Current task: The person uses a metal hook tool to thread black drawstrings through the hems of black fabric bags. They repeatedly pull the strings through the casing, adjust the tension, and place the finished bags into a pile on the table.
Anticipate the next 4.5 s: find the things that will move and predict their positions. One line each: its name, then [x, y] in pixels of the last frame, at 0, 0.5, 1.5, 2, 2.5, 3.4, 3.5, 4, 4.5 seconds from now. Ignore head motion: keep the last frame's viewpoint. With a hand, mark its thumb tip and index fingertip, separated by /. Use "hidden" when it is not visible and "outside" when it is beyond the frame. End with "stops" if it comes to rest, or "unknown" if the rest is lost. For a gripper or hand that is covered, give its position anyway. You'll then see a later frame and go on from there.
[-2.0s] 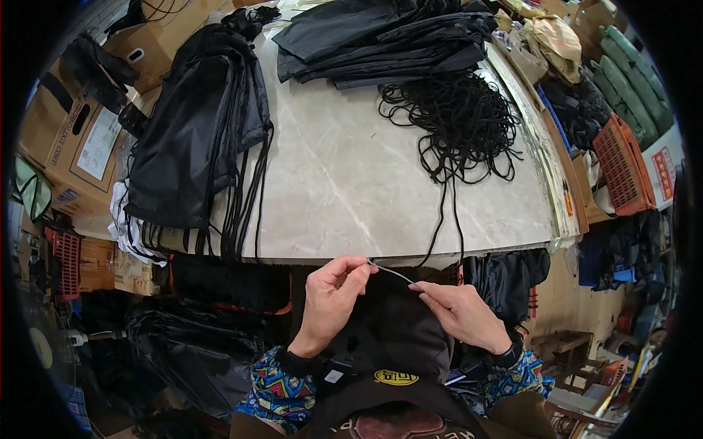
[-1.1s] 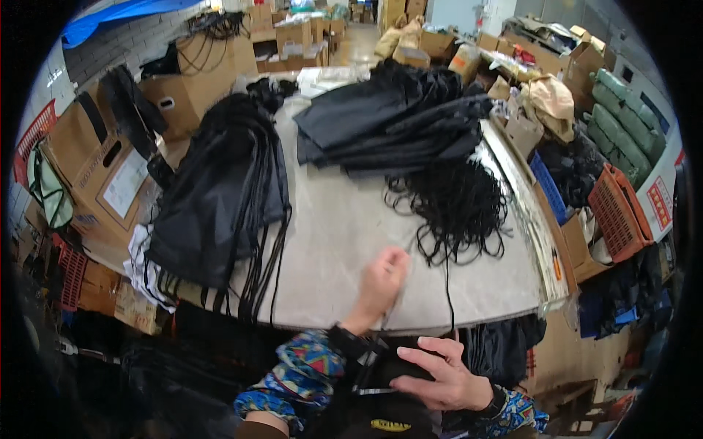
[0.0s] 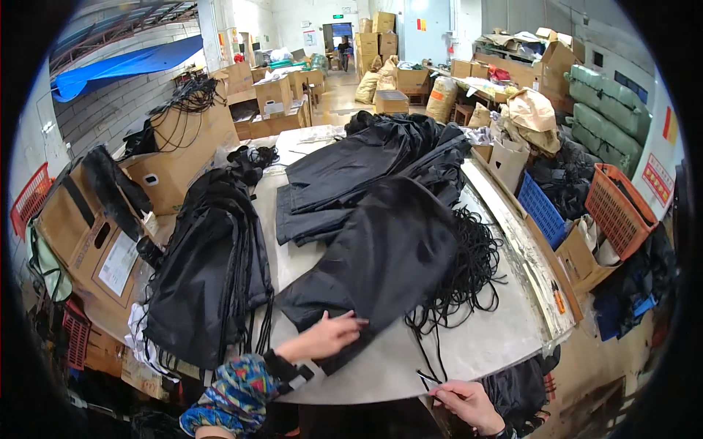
black fabric bag: [379, 261] [396, 343] [401, 327] [398, 332] [397, 331] [372, 316] [368, 318] [377, 326] [380, 322]
thin metal hook tool: [437, 391] [435, 406] [428, 406] [420, 404] [439, 424] [436, 397] [392, 392] [354, 365] [349, 357]
black drawstring: [428, 360] [428, 411] [434, 379] [432, 380] [439, 382] [469, 377] [460, 376] [459, 378] [443, 377]
left hand: [356, 333]/[355, 331] [303, 394]/[301, 388] [382, 382]/[396, 385] [390, 403]/[393, 402] [379, 388]/[389, 392] [381, 374]/[388, 381] [406, 389]/[411, 398] [408, 398]/[409, 416] [385, 374]/[391, 383]
right hand: [442, 392]/[432, 394] [443, 408]/[434, 402] [412, 408]/[419, 397] [407, 405]/[412, 405] [427, 419]/[427, 411] [459, 408]/[457, 399] [440, 412]/[434, 403] [432, 410]/[429, 406] [421, 402]/[410, 406]

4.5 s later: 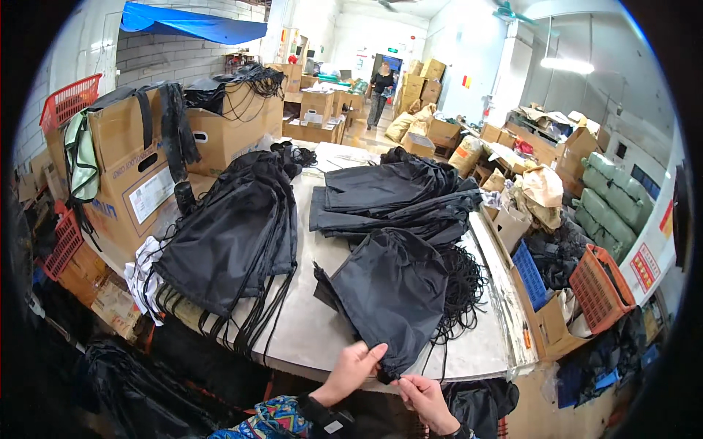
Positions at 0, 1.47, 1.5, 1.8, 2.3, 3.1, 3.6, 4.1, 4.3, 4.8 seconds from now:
thin metal hook tool: [354, 329] [570, 412] [571, 412] [525, 412] [415, 389] [411, 390] [410, 392] [433, 416] stops
black drawstring: [426, 362] [474, 394] [472, 401] [465, 362] [467, 359] stops
left hand: [383, 346]/[383, 358] [325, 341]/[327, 339] [314, 333]/[314, 331] [313, 344]/[316, 340] [391, 369]/[388, 374] [383, 362]/[383, 374] [383, 367]/[383, 373] [387, 363]/[389, 368] stops
right hand: [404, 382]/[393, 385] [590, 398]/[589, 391] [600, 404]/[601, 396] [536, 376]/[530, 372] [404, 374]/[393, 374] [393, 380]/[390, 382] [393, 380]/[392, 376] [400, 396]/[405, 382] [404, 393]/[408, 381] [402, 390]/[404, 378]

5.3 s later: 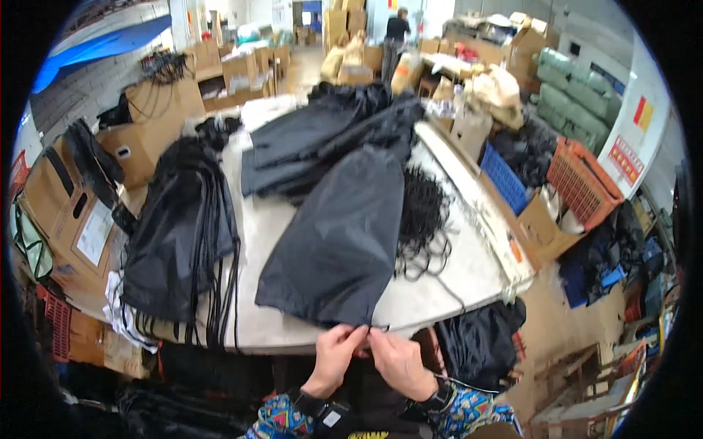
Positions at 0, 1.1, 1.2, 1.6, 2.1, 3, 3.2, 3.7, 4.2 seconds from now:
black fabric bag: [341, 241] [371, 256] [378, 260] [400, 246] [452, 274] [395, 248] [426, 259] [448, 248] [334, 216]
thin metal hook tool: [401, 360] [341, 328] [326, 295] [339, 237] [518, 244] [522, 290] [454, 309] [430, 324] hidden
black drawstring: [450, 294] [452, 297] [450, 300] [454, 304] [439, 307] [402, 314] [409, 325] [395, 327] [428, 257]
left hand: [365, 329]/[366, 335] [340, 315]/[344, 336] [374, 340]/[370, 360] [378, 318]/[372, 325] [398, 336]/[400, 324] [329, 302]/[339, 296] [344, 318]/[333, 306] [393, 280]/[369, 251] [248, 255]/[259, 252]
right hand: [375, 343]/[373, 333] [390, 357]/[383, 361] [383, 346]/[376, 352] [394, 343]/[389, 337] [514, 245]/[523, 221] [522, 308]/[513, 291] [446, 318]/[441, 312] [422, 336]/[413, 329] [542, 272]/[534, 265]

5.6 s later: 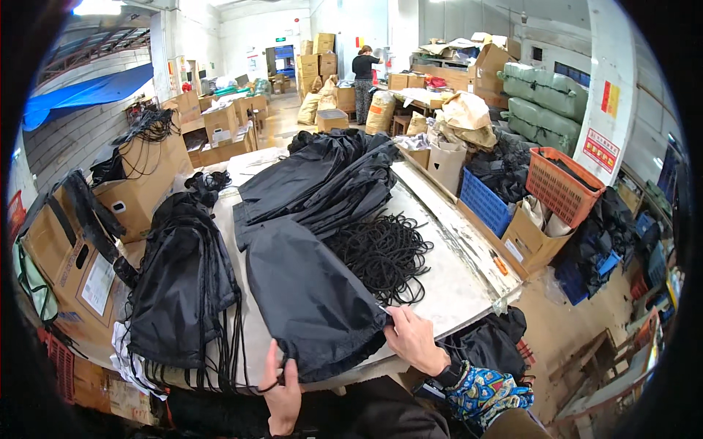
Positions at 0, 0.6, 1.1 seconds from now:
black fabric bag: [311, 296] [314, 292] [287, 301]
black drawstring: [267, 386] [248, 370] [234, 356]
left hand: [301, 366]/[277, 344] [269, 367]/[265, 347] [245, 361]/[250, 353]
right hand: [390, 324]/[389, 310] [406, 320]/[403, 302] [361, 329]/[345, 311]

